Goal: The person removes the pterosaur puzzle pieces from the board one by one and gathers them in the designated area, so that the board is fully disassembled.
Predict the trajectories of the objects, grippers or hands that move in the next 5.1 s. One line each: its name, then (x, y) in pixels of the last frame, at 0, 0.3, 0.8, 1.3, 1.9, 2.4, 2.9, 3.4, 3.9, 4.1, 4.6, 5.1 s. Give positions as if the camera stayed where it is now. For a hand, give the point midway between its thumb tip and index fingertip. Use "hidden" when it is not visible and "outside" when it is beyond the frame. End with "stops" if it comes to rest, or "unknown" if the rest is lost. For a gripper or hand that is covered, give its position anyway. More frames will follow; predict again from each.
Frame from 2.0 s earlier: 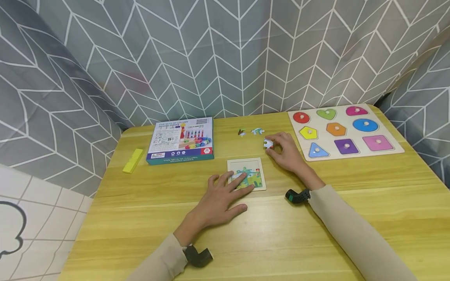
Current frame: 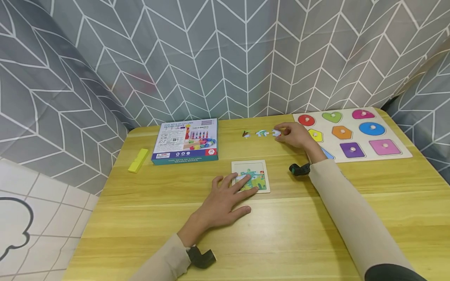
right hand: (274, 133) (274, 132) (275, 132) (271, 139) (251, 159) (246, 167) (247, 166) (245, 168) stops

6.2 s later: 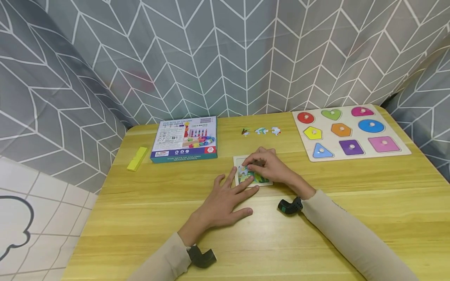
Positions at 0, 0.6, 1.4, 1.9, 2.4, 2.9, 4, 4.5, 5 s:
pale blue jigsaw piece with teal wing tip: (243, 169) (248, 163) (253, 152) (253, 148) (250, 145) (248, 144) stops
right hand: (243, 167) (248, 158) (255, 147) (254, 144) (252, 141) (250, 140) (246, 140) (251, 143) (250, 157)

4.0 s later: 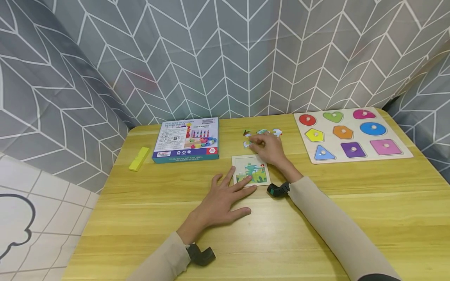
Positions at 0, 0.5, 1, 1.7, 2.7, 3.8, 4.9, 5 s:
right hand: (248, 142) (253, 144) (252, 158) (251, 165) (250, 167) stops

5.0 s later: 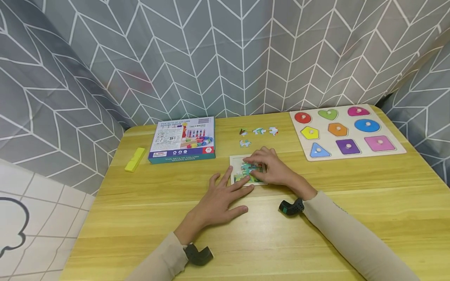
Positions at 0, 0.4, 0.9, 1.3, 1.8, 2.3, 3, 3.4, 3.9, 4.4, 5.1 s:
teal pterosaur body jigsaw piece: (247, 169) (248, 166) (252, 161) (257, 152) (260, 146) (260, 144) stops
right hand: (245, 168) (247, 165) (251, 158) (257, 149) (260, 145) (259, 141) (258, 143) (258, 142) (257, 142) (257, 141) (255, 151)

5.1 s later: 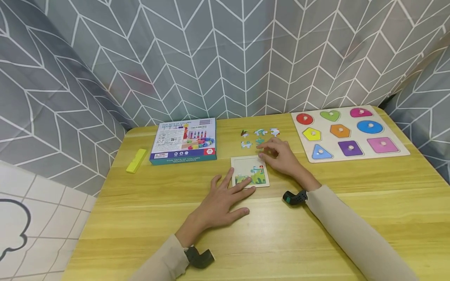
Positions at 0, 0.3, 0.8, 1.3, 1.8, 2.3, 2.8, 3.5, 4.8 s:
right hand: (257, 152) (256, 165) (257, 173) (258, 176) (258, 175) (258, 176) (259, 175) (259, 173) (263, 161)

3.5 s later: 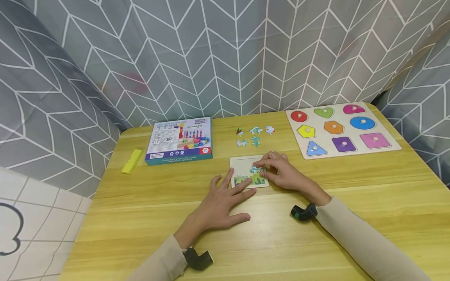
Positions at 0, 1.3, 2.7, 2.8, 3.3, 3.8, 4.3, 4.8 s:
blue jigsaw piece with red spot: (257, 169) (258, 161) (269, 144) (269, 144) (270, 141) stops
right hand: (255, 171) (259, 159) (272, 144) (273, 144) (274, 140) (274, 139) (274, 136) (259, 148)

